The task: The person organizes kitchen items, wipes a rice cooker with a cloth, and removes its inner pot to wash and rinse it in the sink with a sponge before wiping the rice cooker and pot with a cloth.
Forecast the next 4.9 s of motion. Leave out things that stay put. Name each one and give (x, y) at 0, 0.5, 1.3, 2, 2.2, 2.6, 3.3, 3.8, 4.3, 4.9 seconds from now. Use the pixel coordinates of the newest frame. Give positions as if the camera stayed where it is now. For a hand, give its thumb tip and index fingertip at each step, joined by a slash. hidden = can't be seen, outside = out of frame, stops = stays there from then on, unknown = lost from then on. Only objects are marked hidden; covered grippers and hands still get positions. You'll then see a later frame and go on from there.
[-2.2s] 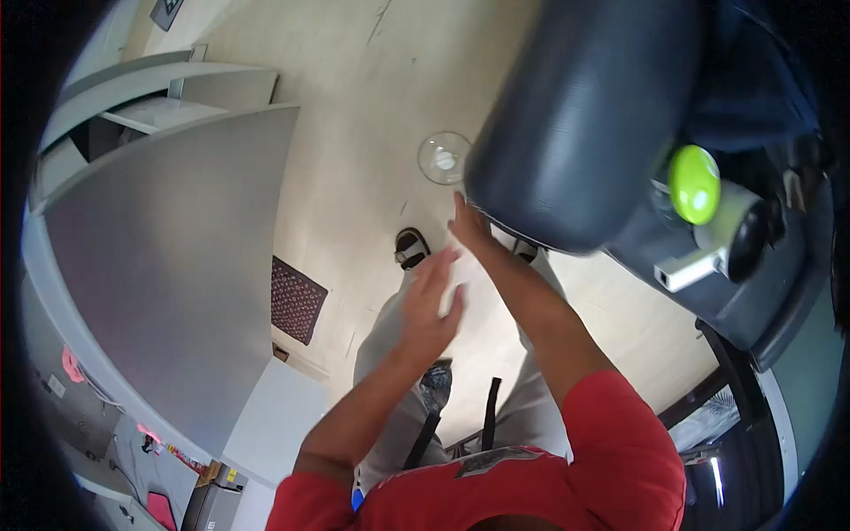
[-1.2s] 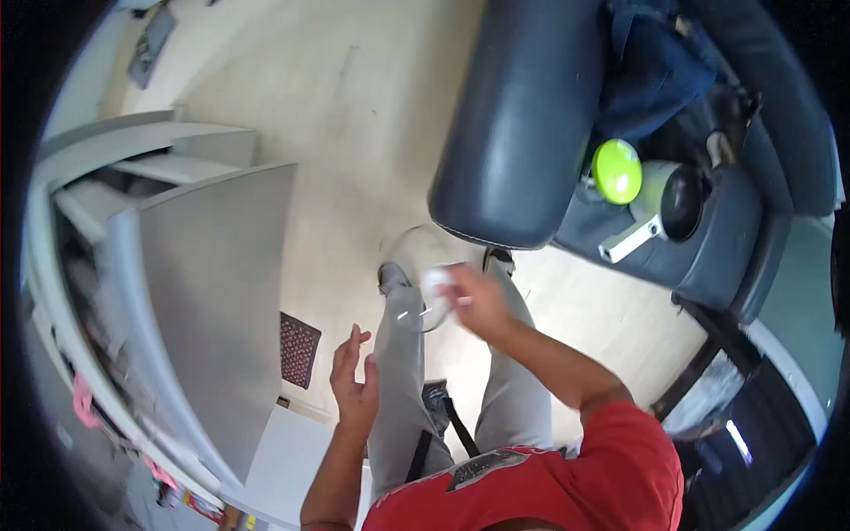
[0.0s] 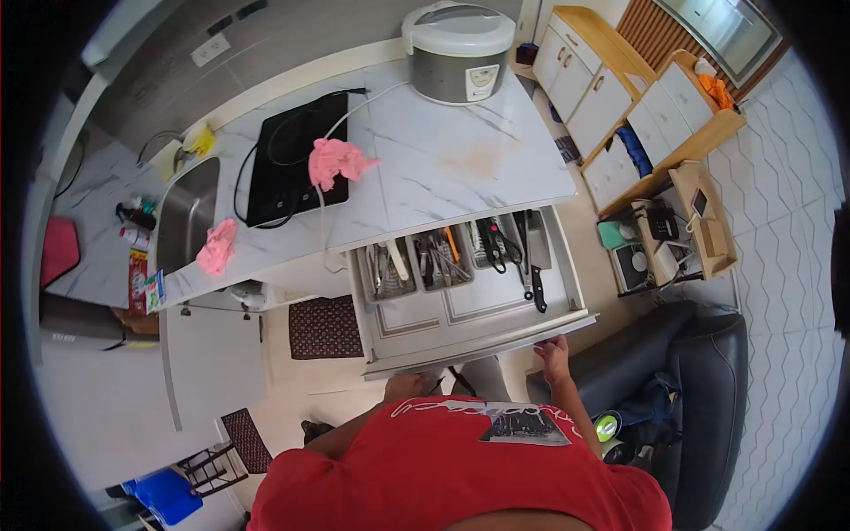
kitchen drawer with grey front: (481, 348) (465, 298) (470, 234) stops
white and grey rice cooker: (457, 53) (457, 53) (457, 53) (457, 53) (457, 53) (454, 55) (442, 128) (498, 159) (520, 152) (472, 116)
white power cord: (328, 137) (328, 137) (328, 208) (421, 139) (368, 106) (319, 138) (319, 176) (328, 129) (370, 120) (451, 24)
pink cloth: (339, 162) (339, 162) (339, 162) (468, 164) (511, 93) (493, 26) (500, 117) (560, 120) (585, 112) (540, 85)
left hand: (427, 379)/(422, 380) (413, 321)/(407, 324) (324, 226)/(312, 220) (375, 180)/(391, 150) (370, 128)/(369, 104) (350, 143)/(346, 131) (381, 72)/(384, 79) (434, 107)/(441, 121) (428, 112)/(431, 97) (425, 44)/(447, 40)
right hand: (543, 346)/(544, 337) (536, 300)/(533, 290) (386, 191)/(388, 193) (482, 125)/(478, 124) (495, 53)/(495, 40) (465, 17)/(452, 11) (457, 94)/(452, 81) (535, 112)/(524, 85) (566, 117)/(566, 102) (490, 90)/(480, 77)

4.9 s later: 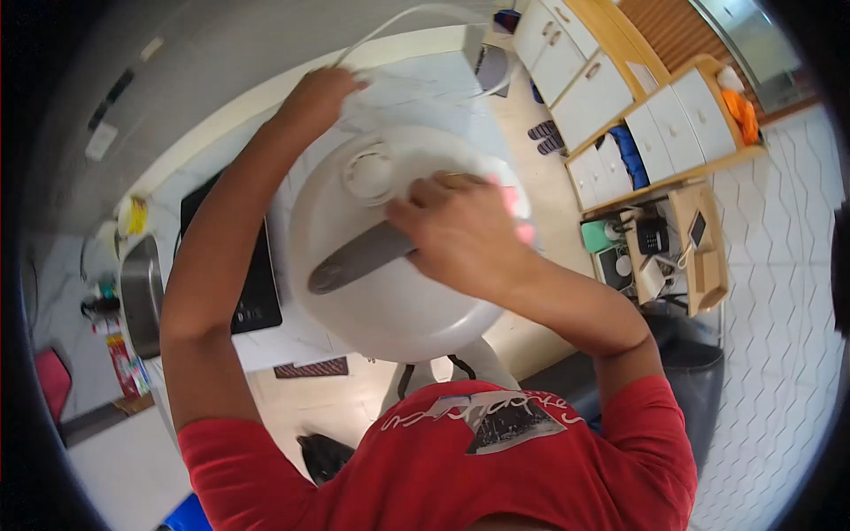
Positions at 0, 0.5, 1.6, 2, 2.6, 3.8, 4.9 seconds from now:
white power cord: (392, 23) (181, 29) (239, 413) (270, 373) (268, 194) (231, 224) (283, 168)
pink cloth: (511, 212) (559, 214) (459, 454) (518, 346) (516, 144) (321, 183) (398, 163)
left hand: (334, 97)/(368, 81) (117, 114)/(137, 65) (270, 498)/(237, 463) (310, 402)/(280, 372) (319, 234)/(268, 221) (358, 214)/(242, 229) (360, 210)/(295, 190)
right hand: (423, 238)/(405, 216) (529, 160)/(516, 153) (421, 466)/(397, 454) (498, 309)/(482, 309) (507, 124)/(494, 121) (325, 175)/(319, 190) (398, 155)/(396, 151)

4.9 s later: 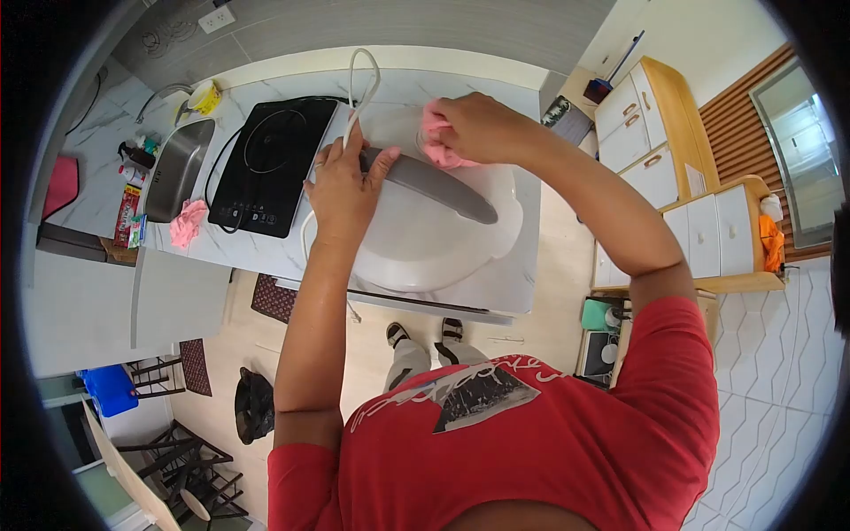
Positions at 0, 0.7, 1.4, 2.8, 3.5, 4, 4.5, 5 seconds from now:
white power cord: (359, 100) (317, 110) (325, 102) (180, 212) (194, 196) (186, 159) (216, 163) (201, 188)
pink cloth: (441, 137) (399, 145) (466, 188) (277, 298) (222, 66) (235, 37) (195, 82) (281, 203)
left hand: (397, 155)/(358, 120) (398, 153)/(327, 118) (381, 146)/(326, 119) (179, 255)/(174, 230) (189, 242)/(205, 240) (176, 198)/(192, 199) (207, 203)/(218, 194) (282, 224)/(277, 170)
right hand: (443, 131)/(443, 130) (350, 145)/(356, 148) (463, 210)/(453, 169) (281, 252)/(250, 255) (210, 44)/(218, 46) (228, 15)/(229, 22) (184, 75)/(195, 79) (392, 337)/(394, 302)

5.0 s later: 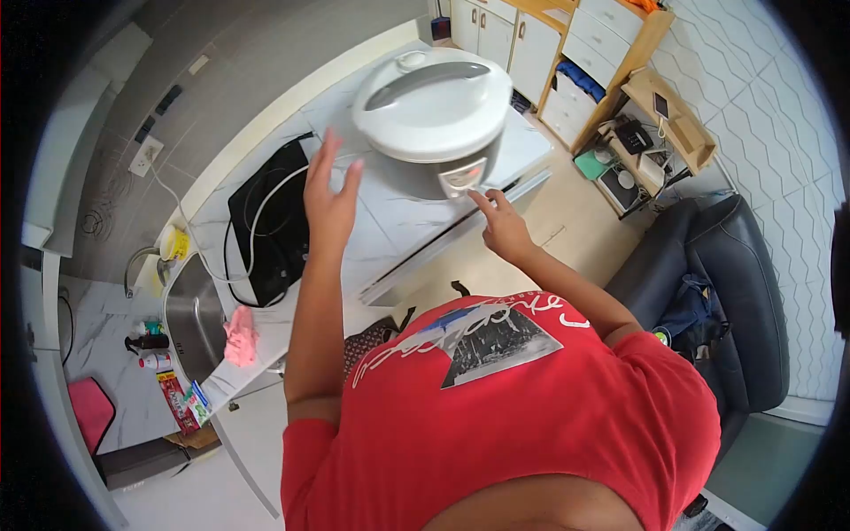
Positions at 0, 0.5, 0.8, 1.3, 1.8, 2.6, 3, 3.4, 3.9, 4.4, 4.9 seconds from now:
white and grey rice cooker: (434, 122) (434, 122) (434, 122) (434, 122) (434, 122) (436, 125) (434, 125) (436, 136) (434, 139) (444, 144) (430, 124)
pink cloth: (337, 195) (527, 221) (533, 223) (514, 168) (421, 91) (468, 24) (547, 8) hidden hidden hidden (490, 18)
metal inner pot: hidden hidden hidden hidden hidden (427, 110) (427, 110) (433, 102) (430, 98) (398, 58) (215, 219)
left hand: (357, 166)/(325, 134) (439, 121)/(397, 83) (440, 119)/(391, 81) (384, 112)/(340, 99) (368, 151)/(342, 151) (365, 150)/(343, 150) (360, 142)/(344, 137) (373, 116)/(361, 106) (365, 98)/(357, 87) (319, 68)/(311, 52) (167, 287)/(150, 271)
right hand: (491, 227)/(470, 194) (497, 221)/(471, 190) (506, 222)/(481, 189) (511, 136)/(500, 127) (376, 100)/(394, 89) outside/(442, 32) outside outside outside outside outside/(464, 17)

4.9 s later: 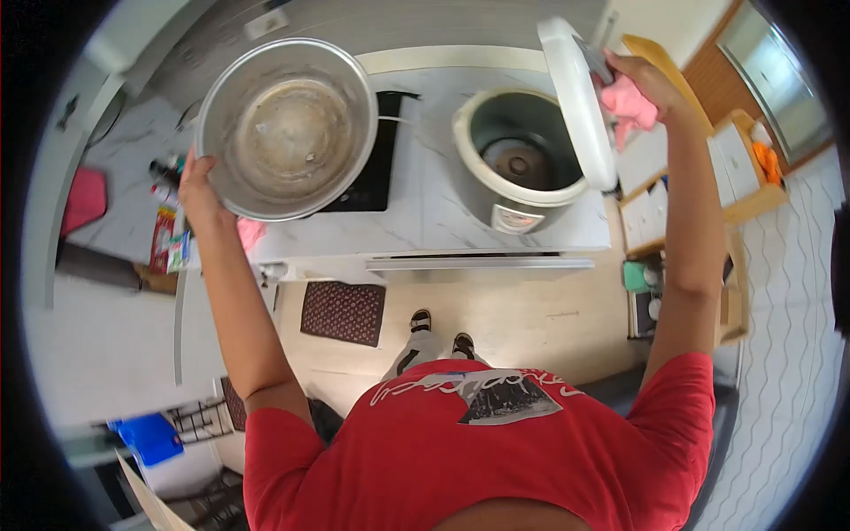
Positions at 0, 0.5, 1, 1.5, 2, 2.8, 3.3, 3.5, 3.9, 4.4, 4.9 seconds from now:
white power cord: (392, 119) (392, 119) (392, 119) (348, 180) (345, 207) (325, 161) stops
pink cloth: (628, 106) (543, 123) (462, 134) (295, 68) (329, 99) (423, 162) stops
metal inner pot: (287, 129) (189, 191) (142, 182) (155, 158) (169, 168) (202, 179) (213, 185) (223, 186) (245, 192) stops
yellow sponge: hidden hidden (242, 229) (242, 229) (242, 229) (242, 229) (254, 228) (236, 192) (255, 180) (270, 206) (271, 186)
left hand: (213, 155)/(208, 131) (160, 220)/(146, 204) (151, 180)/(145, 167) (174, 178)/(178, 162) (180, 178)/(182, 162) (192, 187)/(188, 181) (207, 188)/(206, 175) (213, 191)/(213, 179) (228, 203)/(227, 190) stops
right hand: (610, 49)/(607, 91) (498, 89)/(526, 106) (439, 87)/(446, 96) (277, 52)/(288, 55) (305, 84)/(312, 82) (233, 231)/(236, 232) (246, 229)/(253, 227) (229, 198)/(241, 193) (252, 194)/(257, 193) (268, 207)/(270, 207) (271, 191)/(274, 187)

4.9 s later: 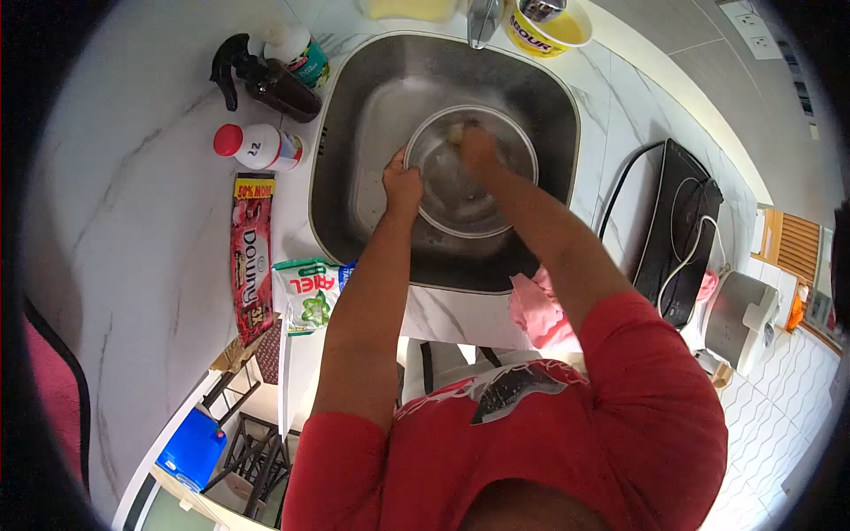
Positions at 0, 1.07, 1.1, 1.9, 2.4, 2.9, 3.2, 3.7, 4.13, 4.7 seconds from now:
metal inner pot: (470, 171) (444, 157) (445, 158) (459, 166) (452, 167) (460, 166) stops
left hand: (414, 164)/(414, 142) (425, 141)/(439, 112) (427, 141)/(441, 111) (433, 138)/(440, 109) (460, 150)/(431, 114) (440, 150)/(452, 107) (461, 133)/(474, 103) (460, 128)/(474, 102) (451, 131)/(468, 102) (469, 144)/(484, 113)
right hand: (460, 146)/(464, 139) (405, 201)/(404, 191) (407, 199)/(405, 189) (431, 202)/(433, 194) (438, 154)/(421, 159) (439, 168)/(441, 153) (433, 167)/(428, 158) (415, 181)/(416, 181) (422, 125)/(419, 119) (429, 150)/(434, 141)

